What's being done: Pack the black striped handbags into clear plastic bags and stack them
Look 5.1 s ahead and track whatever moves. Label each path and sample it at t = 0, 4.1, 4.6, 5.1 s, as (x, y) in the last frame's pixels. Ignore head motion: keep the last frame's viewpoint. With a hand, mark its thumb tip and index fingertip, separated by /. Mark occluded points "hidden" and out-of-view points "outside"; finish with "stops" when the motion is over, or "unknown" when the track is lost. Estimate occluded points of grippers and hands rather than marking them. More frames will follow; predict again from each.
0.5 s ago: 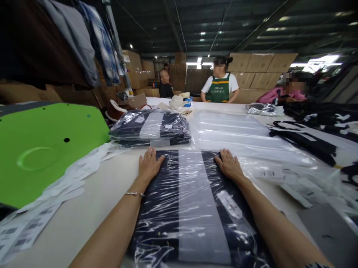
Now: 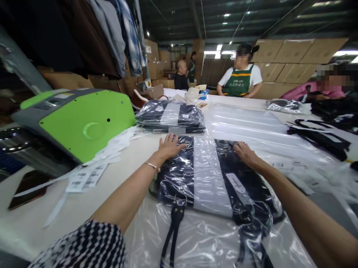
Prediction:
black striped handbag in clear plastic bag: (210, 186) (206, 193) stops
white barcode label sheet: (93, 177) (61, 189) outside outside
left hand: (185, 147)/(177, 138) (66, 186)/(70, 187) outside outside

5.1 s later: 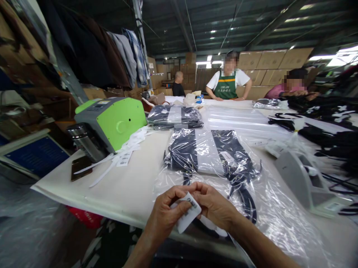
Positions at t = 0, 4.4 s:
white barcode label sheet: (189, 211) (169, 187)
small barcode sticker: (191, 203) (187, 135)
left hand: (190, 201)/(188, 203) (169, 187)/(166, 185)
right hand: (190, 193)/(191, 193) (185, 138)/(189, 124)

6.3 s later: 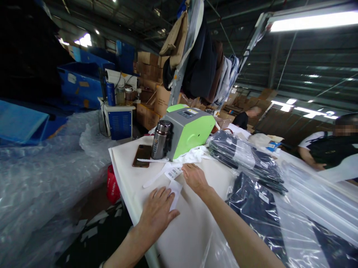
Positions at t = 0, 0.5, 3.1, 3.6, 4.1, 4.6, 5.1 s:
black striped handbag in clear plastic bag: (296, 240) (296, 240) outside outside outside outside outside
right hand: (184, 171)/(181, 172) (175, 173)/(170, 171) unknown

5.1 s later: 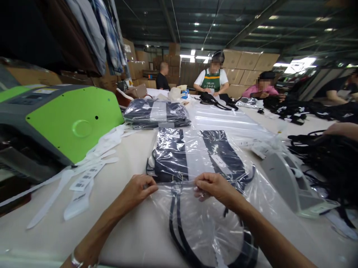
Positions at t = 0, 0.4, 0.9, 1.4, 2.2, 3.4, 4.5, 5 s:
piece of clear tape: hidden hidden hidden hidden (337, 198) (322, 221) (202, 178) hidden
left hand: (157, 186)/(154, 191) (160, 185)/(158, 184) (181, 180)/(178, 183) (190, 178)/(186, 178) (191, 177)/(185, 180) (189, 178)/(185, 179) (189, 180)/(185, 179) (165, 168)/(155, 159)
right hand: (196, 184)/(196, 187) (199, 180)/(194, 183) (201, 179)/(198, 182) (196, 178)/(195, 175) (339, 189)/(334, 194) (327, 221)/(326, 225) (204, 175)/(212, 170) (240, 169)/(245, 165)

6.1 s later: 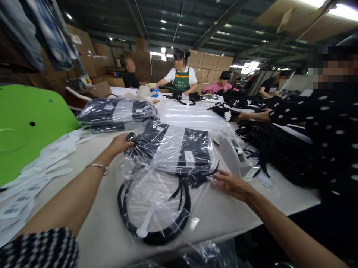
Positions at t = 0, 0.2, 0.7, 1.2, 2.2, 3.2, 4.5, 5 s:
black striped handbag in clear plastic bag: (165, 165) (166, 166) (169, 174) (167, 174) (166, 186) (163, 164) (167, 168) (166, 168)
left hand: (135, 144)/(132, 141) (148, 149)/(148, 141) (181, 222)/(192, 209) (184, 255)/(183, 238) (180, 262)/(181, 259) (149, 225)/(143, 209) (156, 164)/(158, 165) (158, 163)/(158, 165)
right hand: (214, 176)/(212, 174) (218, 203)/(218, 205) (222, 265)/(222, 267) unknown

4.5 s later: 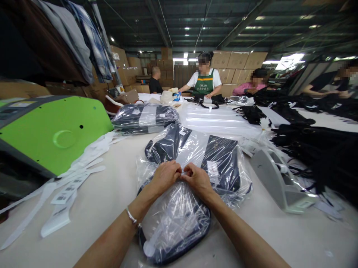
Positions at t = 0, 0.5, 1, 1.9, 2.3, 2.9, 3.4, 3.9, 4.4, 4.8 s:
piece of clear tape: hidden hidden hidden (301, 187) (319, 202) (231, 208) (180, 172) (184, 173) hidden hidden
right hand: (182, 176)/(184, 172) (181, 174)/(185, 173) (191, 179)/(191, 174) (303, 184)/(301, 187) (331, 204)/(328, 207) (245, 215)/(245, 220) (185, 180)/(188, 178) (188, 177)/(188, 164) (256, 159)/(257, 156) (310, 185)/(311, 193)

